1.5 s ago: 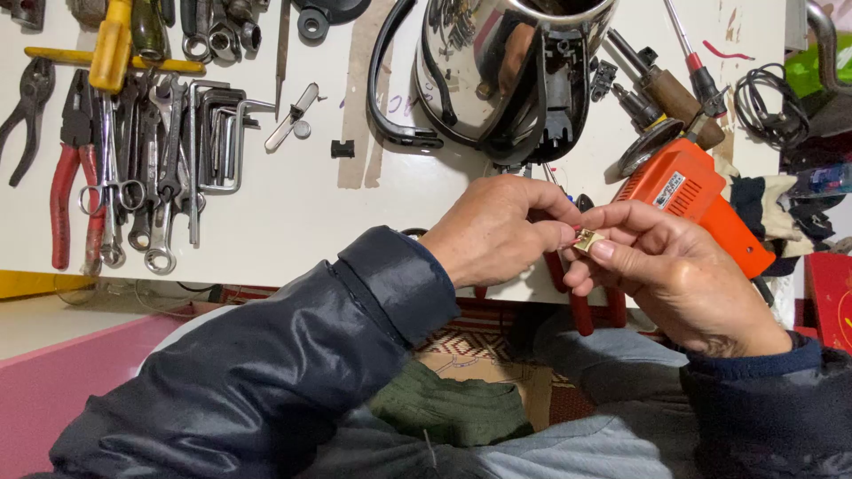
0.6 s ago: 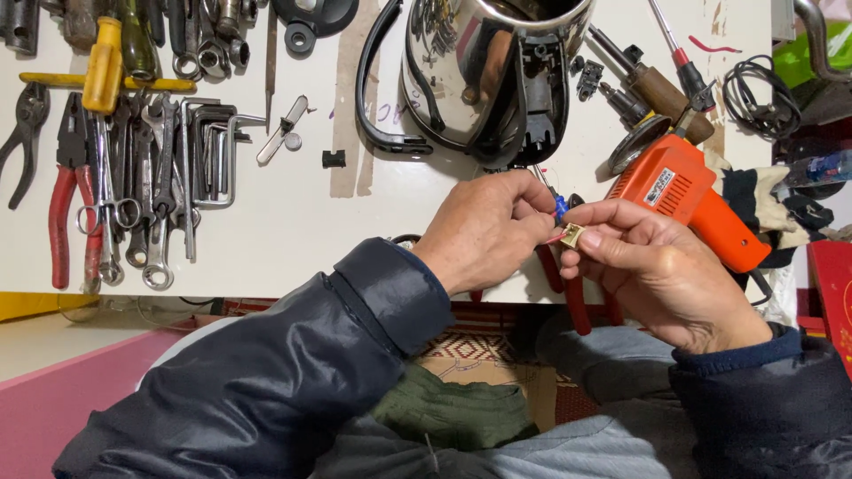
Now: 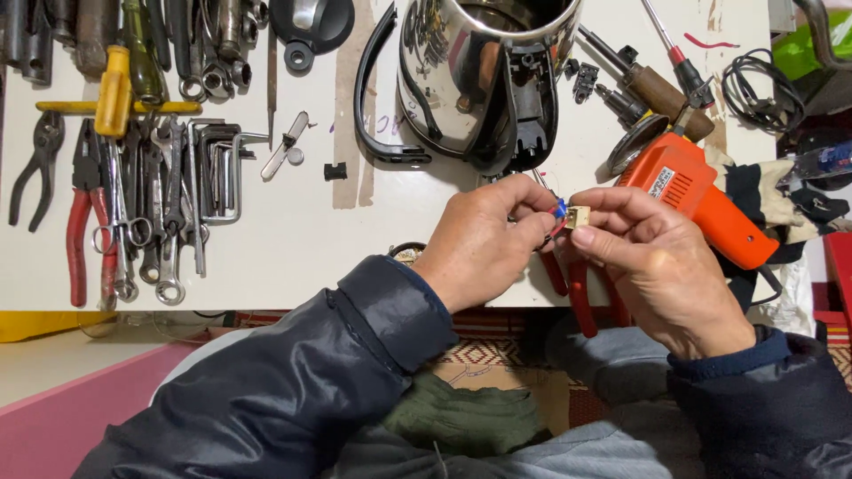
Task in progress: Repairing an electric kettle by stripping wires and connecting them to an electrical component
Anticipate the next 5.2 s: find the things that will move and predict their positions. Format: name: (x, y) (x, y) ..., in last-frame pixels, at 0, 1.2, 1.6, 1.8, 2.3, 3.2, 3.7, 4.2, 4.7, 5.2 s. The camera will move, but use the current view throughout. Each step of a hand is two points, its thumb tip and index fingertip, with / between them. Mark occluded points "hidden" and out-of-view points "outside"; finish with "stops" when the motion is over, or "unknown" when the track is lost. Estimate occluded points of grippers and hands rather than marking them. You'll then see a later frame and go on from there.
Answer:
small cream electrical switch: (578, 217) (549, 216) (547, 217) (545, 219) (546, 220) (545, 225) (540, 232) (535, 252) (529, 271) (524, 290)
red and black wires: (555, 232) (534, 240) (531, 244) (530, 247) (531, 247) (531, 249) (526, 251) (525, 254) hidden hidden
left hand: (549, 217)/(555, 219) (527, 230)/(535, 223) (518, 229)/(531, 227) (519, 228)/(529, 230) (517, 228)/(527, 226) (519, 231)/(522, 233) (520, 223)/(523, 234) (526, 226)/(526, 245) (527, 224)/(525, 240) (532, 242)/(531, 239)
right hand: (579, 237)/(576, 202) (553, 228)/(542, 198) (554, 229)/(540, 198) (555, 227)/(538, 201) (554, 229)/(539, 201) (552, 236)/(538, 207) (549, 240)/(543, 212) (543, 236)/(543, 224) (562, 239)/(560, 212) (554, 249)/(556, 260)

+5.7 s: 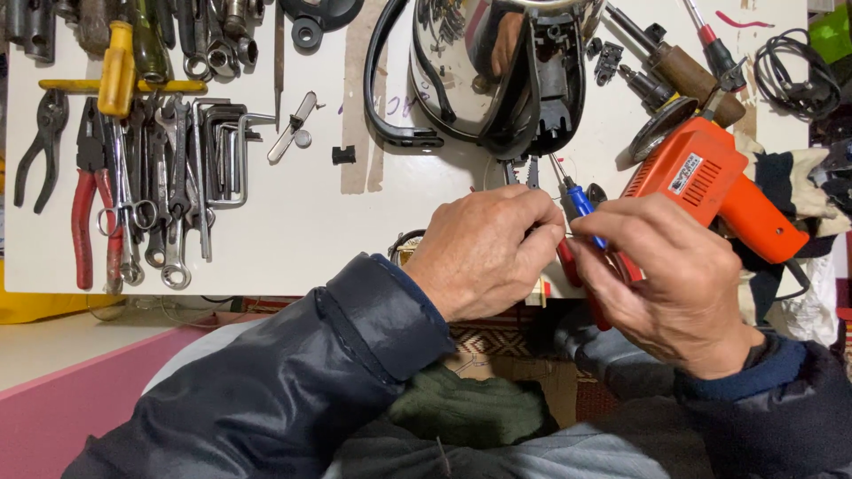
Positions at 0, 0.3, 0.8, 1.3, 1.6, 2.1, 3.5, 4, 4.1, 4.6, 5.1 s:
small cream electrical switch: (538, 291) (545, 288) (553, 289) (568, 271) (586, 273) (578, 210) (569, 214) (570, 216) (571, 215) (568, 224) (565, 228)
red and black wires: hidden hidden hidden (549, 269) (548, 273) (548, 234) (553, 232) (552, 236) (552, 236) (544, 243) (542, 246)
left hand: (550, 227)/(553, 235) (557, 236)/(556, 230) (560, 229)/(562, 238) (556, 222)/(563, 223) (558, 216)/(565, 220) (539, 217)/(545, 219) (535, 230)/(545, 230) (537, 228)/(546, 234) (543, 226)/(543, 233) (531, 221)/(543, 221) (534, 221)/(537, 222)
right hand: (575, 238)/(578, 226) (582, 246)/(581, 256) (582, 244)/(586, 232) (615, 227)/(599, 216) (552, 294)/(590, 254) (571, 234)/(583, 193) (573, 233)/(574, 194) (576, 235)/(570, 198) (576, 234)/(571, 197) (574, 239)/(564, 205) (572, 239)/(559, 211)

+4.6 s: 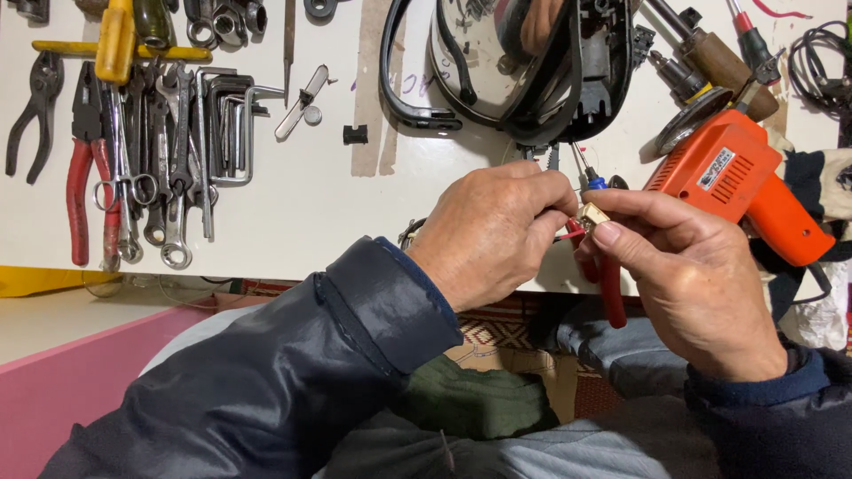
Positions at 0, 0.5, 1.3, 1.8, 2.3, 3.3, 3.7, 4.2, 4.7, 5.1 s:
small cream electrical switch: (592, 217) (589, 221) (589, 229) (589, 230) (584, 234) (579, 240) (580, 235) (577, 243) stops
red and black wires: (568, 236) (564, 239) (571, 242) (571, 245) (566, 247) stops
left hand: (556, 212)/(568, 213) (557, 212)/(559, 214) (561, 224)/(547, 223) (557, 228)/(560, 225) (557, 224)/(547, 223) (560, 239)/(557, 238) (559, 226)/(555, 239) (557, 239)/(549, 242) (557, 232)/(549, 248) (556, 242)/(549, 248)
right hand: (599, 233)/(589, 197) (596, 233)/(582, 202) (605, 229)/(575, 214) (604, 234)/(577, 215) (601, 235)/(569, 222) (595, 238)/(568, 227) (597, 235)/(574, 224) (597, 238)/(571, 234) (594, 240)/(577, 234) (595, 241)/(577, 239)

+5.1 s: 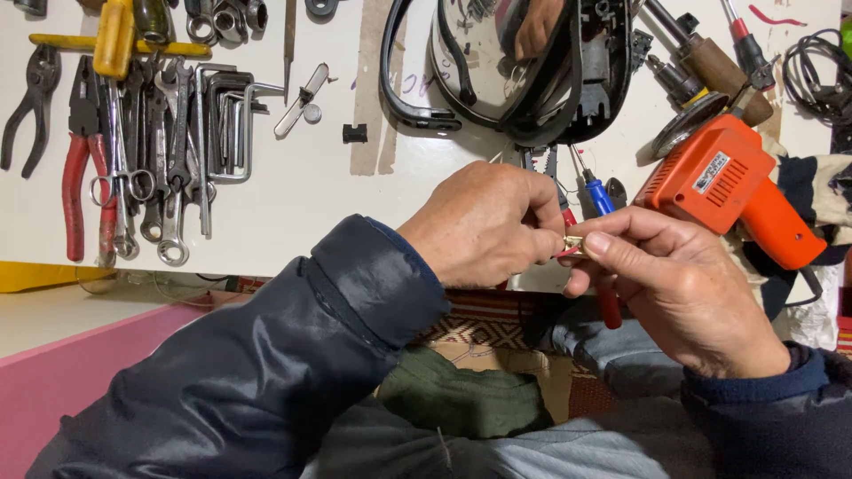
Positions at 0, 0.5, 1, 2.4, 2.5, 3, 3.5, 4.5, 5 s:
small cream electrical switch: (575, 243) (575, 243) (574, 244) (578, 242) (580, 242) (559, 270) (573, 278) (585, 266) (588, 269)
red and black wires: (564, 253) (562, 254) (564, 254) (567, 249) (566, 249) (538, 275) (557, 279) (572, 269) (570, 270)
left hand: (555, 242)/(547, 247) (554, 238)/(548, 248) (556, 246)/(549, 253) (555, 228)/(552, 245) (560, 221)/(554, 238) (567, 232)/(550, 247) (581, 239)/(573, 254) (582, 237)/(571, 251) (592, 223)/(583, 250)
right hand: (593, 241)/(574, 239) (592, 241)/(575, 234) (593, 240)/(576, 238) (594, 236)/(570, 221) (597, 233)/(575, 222) (573, 244)/(571, 220) (604, 254)/(601, 255) (605, 249)/(607, 253) (646, 237)/(651, 216)

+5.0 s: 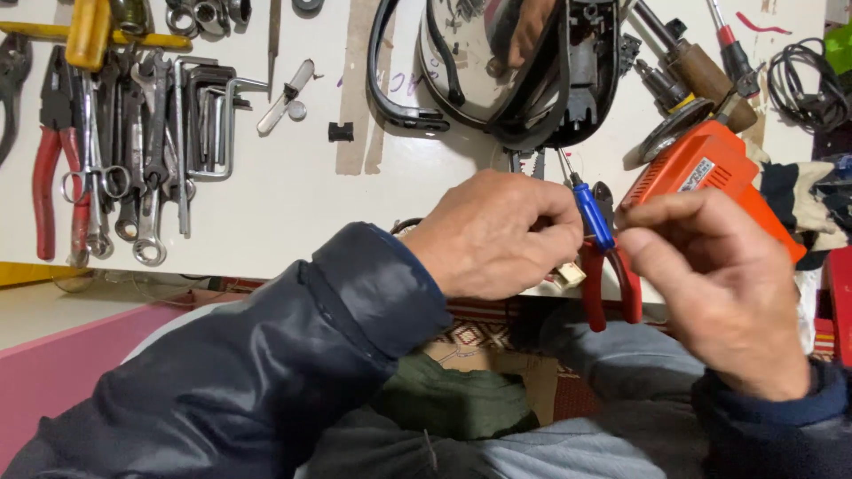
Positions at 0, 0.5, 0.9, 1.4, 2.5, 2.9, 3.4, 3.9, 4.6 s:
small cream electrical switch: (570, 275) (569, 268) (576, 271) (575, 277) (585, 250) (586, 228) (574, 227) stops
red and black wires: (552, 275) hidden hidden hidden (563, 259) (566, 242) (558, 236) stops
left hand: (574, 229)/(565, 256) (568, 243)/(562, 250) (573, 242)/(569, 253) (572, 243)/(574, 261) (578, 229)/(582, 238) (555, 217)/(573, 225) (546, 214)/(559, 228) (544, 221)/(551, 235) (538, 216)/(554, 229)
right hand: (626, 243)/(631, 222) (589, 255)/(594, 261) (600, 257)/(604, 275) (593, 256)/(594, 247) (573, 262)/(588, 245) (585, 246)/(591, 223) (579, 241)/(580, 220) (573, 240)/(584, 224) (570, 246)/(580, 225)

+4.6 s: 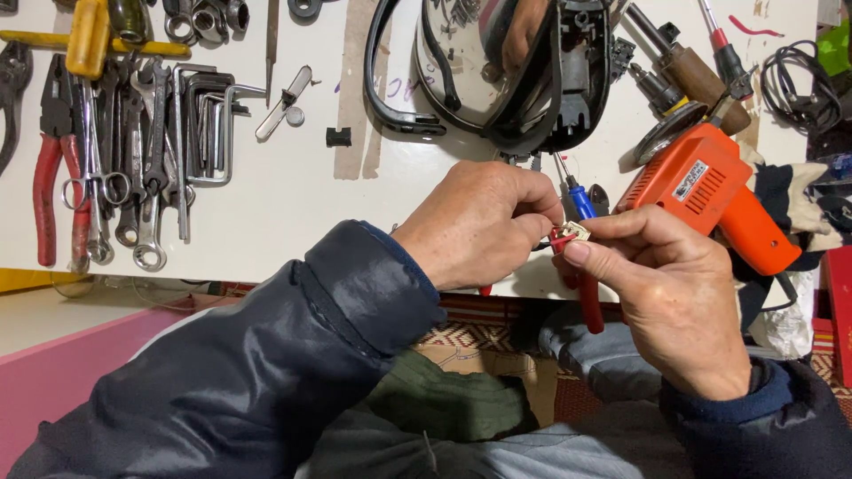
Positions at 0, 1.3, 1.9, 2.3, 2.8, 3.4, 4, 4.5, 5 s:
small cream electrical switch: (575, 233) (574, 234) (570, 240) (570, 245) (568, 244) (565, 247) (565, 248) (561, 251) (557, 257)
red and black wires: (559, 241) (558, 245) (555, 247) (556, 253) (556, 252) (553, 254) (547, 257) (545, 258) (545, 264)
left hand: (539, 219)/(555, 232) (542, 221)/(551, 239) (548, 226)/(542, 238) (545, 242)/(543, 249) (552, 241)/(547, 251) (542, 253)/(538, 254) (541, 238)/(537, 253) (541, 244)/(532, 258) (520, 261)/(530, 266)
right hand: (571, 249)/(580, 228) (570, 253)/(583, 229) (566, 260)/(576, 238) (568, 262)/(572, 243) (565, 263)/(573, 244) (563, 264)/(571, 248) (563, 266)/(571, 250) (559, 271)/(568, 255) (557, 279)/(563, 261)

